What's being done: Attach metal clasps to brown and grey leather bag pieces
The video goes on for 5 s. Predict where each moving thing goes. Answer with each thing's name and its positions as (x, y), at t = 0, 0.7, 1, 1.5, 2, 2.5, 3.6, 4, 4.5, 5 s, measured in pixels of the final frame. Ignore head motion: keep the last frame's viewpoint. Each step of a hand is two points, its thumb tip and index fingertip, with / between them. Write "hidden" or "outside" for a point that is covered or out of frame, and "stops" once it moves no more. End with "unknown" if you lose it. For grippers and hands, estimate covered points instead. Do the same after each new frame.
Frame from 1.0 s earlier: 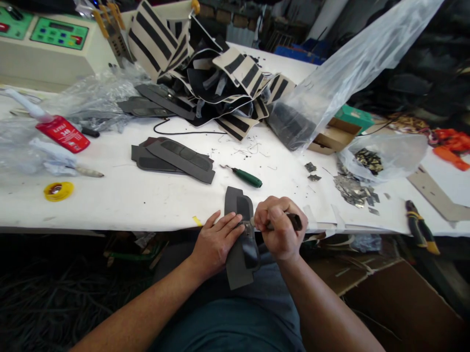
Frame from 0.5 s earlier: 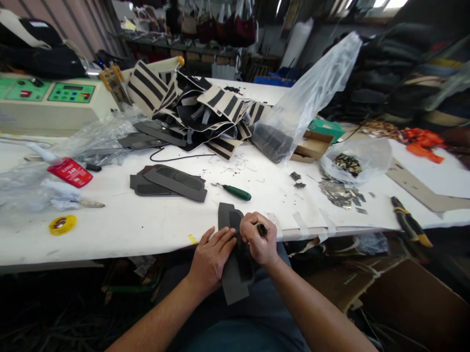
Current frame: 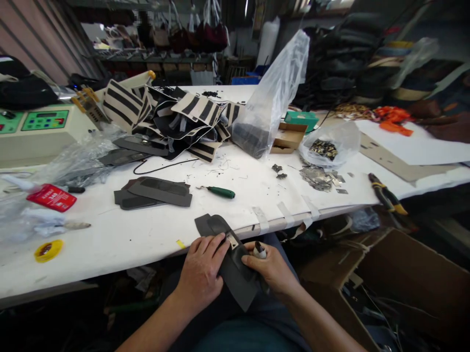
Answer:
grey leather piece with metal backing plate: (231, 260) (230, 256) (234, 252) (234, 251) (236, 257) (238, 262) (241, 236) (241, 234) (236, 235) (225, 255)
wooden-handled tool: (258, 251) (272, 198) (241, 220) (239, 219) (234, 225) (228, 230) (258, 195) stops
strip of tape: hidden hidden hidden hidden hidden hidden (316, 214) (313, 229) (282, 226) (234, 242)
left hand: (221, 265)/(230, 243) (222, 247)/(225, 250) (228, 242)/(230, 248) (227, 237)/(233, 248) (228, 238)/(230, 254) (231, 242)/(234, 256) (242, 233)/(235, 236) (239, 229)/(238, 225) (234, 230)/(239, 223) (229, 247)/(238, 235)
right hand: (242, 259)/(241, 254) (250, 189)/(255, 200) (234, 195)/(237, 206) (234, 190)/(239, 204) unknown

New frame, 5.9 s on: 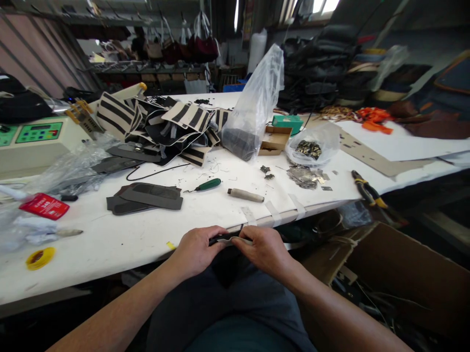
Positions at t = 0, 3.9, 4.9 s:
grey leather piece with metal backing plate: (226, 244) (128, 153) (128, 153)
strip of tape: (226, 241) (132, 151) (132, 151)
grey leather piece: (152, 196) (168, 198) (150, 215)
metal clasp: hidden (274, 173) (216, 211)
left hand: (227, 243)/(232, 236) (166, 192)/(163, 195) (200, 236)/(197, 222)
right hand: (236, 239)/(244, 247) (280, 180)/(281, 178) (222, 203)/(214, 211)

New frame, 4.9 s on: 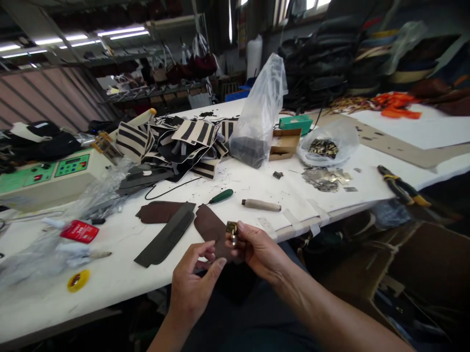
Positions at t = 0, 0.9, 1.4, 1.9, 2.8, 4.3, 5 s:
metal clasp: (232, 232) (231, 254) (234, 263) (231, 254) (225, 261) (226, 264) (232, 264)
left hand: (219, 258)/(214, 243) (220, 268)/(227, 266) (220, 274)/(230, 275) (227, 270)/(223, 265) (220, 270)/(215, 266) (218, 279)/(221, 278) (232, 278)/(227, 277)
right hand: (238, 223)/(230, 231) (241, 246)/(229, 254) (243, 255)/(239, 267) (245, 248)/(232, 244) (228, 258)/(224, 249) (232, 273)/(233, 265) (232, 268)/(237, 270)

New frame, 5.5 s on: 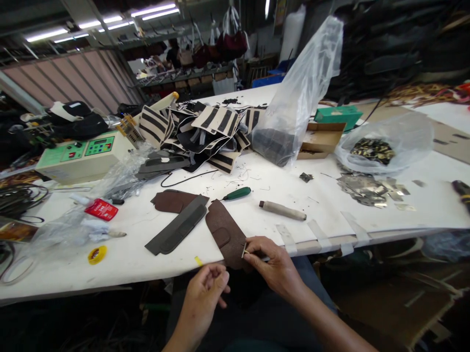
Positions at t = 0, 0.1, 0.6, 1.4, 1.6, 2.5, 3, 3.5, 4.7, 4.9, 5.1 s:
brown leather piece with grey back: (228, 234) (228, 234) (224, 267) (221, 293) (221, 299) (227, 306) (229, 311) stops
metal clasp: (245, 250) (238, 257) (236, 268) (237, 276) (234, 282) (239, 291) (243, 294) (241, 293) (246, 304) stops
left hand: (227, 270)/(227, 270) (227, 273)/(231, 275) (220, 286)/(222, 269) (212, 302)/(218, 267) (215, 311)/(222, 270) (224, 317)/(233, 273) (231, 318)/(243, 277) (229, 312)/(239, 295) (227, 319)/(245, 305) (228, 319)/(245, 306) (228, 319)/(246, 309)
right hand: (247, 255)/(248, 259) (241, 261)/(242, 265) (237, 273)/(240, 277) (236, 283)/(240, 285) (235, 287)/(238, 290) (241, 297)/(245, 304) (246, 299)/(249, 307) (241, 296)/(247, 305) (242, 310)/(246, 311) stops

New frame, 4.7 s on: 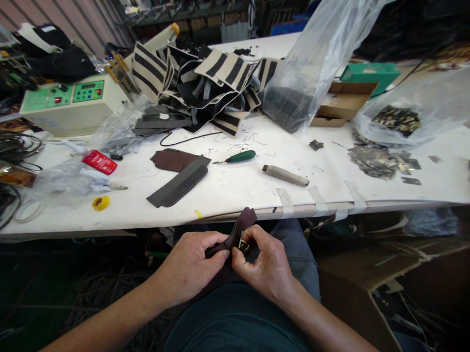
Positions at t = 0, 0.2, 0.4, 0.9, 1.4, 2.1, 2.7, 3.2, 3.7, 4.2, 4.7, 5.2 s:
brown leather piece with grey back: (228, 246) (228, 247) (228, 247) (227, 247) (233, 243) (239, 263) (239, 269) (232, 252) (230, 252) (232, 257) (230, 246) (230, 254)
metal clasp: (243, 244) (243, 245) (242, 245) (236, 247) (234, 251) (241, 274) (237, 276) (237, 262) hidden hidden hidden hidden
left hand: (226, 252)/(242, 244) (226, 252)/(243, 245) (226, 252)/(243, 247) (221, 255)/(241, 245) (223, 252)/(227, 242) (226, 265)/(241, 258) (226, 268)/(241, 268) (228, 258)/(226, 245) (222, 254)/(229, 248) (224, 259)/(230, 256) (224, 249)/(227, 244) (220, 257)/(229, 252)
right hand: (239, 249)/(243, 249) (240, 249)/(243, 249) (240, 249)/(243, 249) (229, 254)/(240, 256) (244, 254)/(239, 244) (247, 263)/(245, 260) (250, 264)/(243, 264) (248, 262)/(237, 245) (238, 261)/(233, 258) (237, 262)/(231, 264) (241, 251)/(235, 248) (238, 261)/(231, 254)

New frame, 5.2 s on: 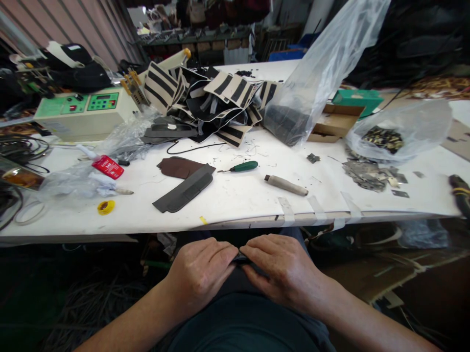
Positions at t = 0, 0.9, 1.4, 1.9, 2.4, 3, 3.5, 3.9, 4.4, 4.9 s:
brown leather piece with grey back: (239, 257) (235, 262) (234, 267) (236, 271) (242, 257) (242, 267) (239, 274) (236, 271) (237, 263) (236, 279)
left hand: (230, 260)/(238, 255) (227, 267)/(234, 262) (222, 272)/(233, 270) (224, 278)/(234, 276) (229, 265)/(241, 254) (229, 272)/(239, 264) (230, 277)/(236, 271) (227, 270)/(232, 269) (225, 265)/(234, 258) (225, 283)/(229, 284)
right hand: (247, 264)/(240, 257) (243, 270)/(244, 269) (240, 274)/(245, 278) (242, 277)/(245, 281) (249, 272)/(245, 261) (246, 279)/(246, 272) (243, 285)/(244, 280) (243, 275)/(244, 276) (242, 273)/(241, 266) (239, 288)/(247, 291)

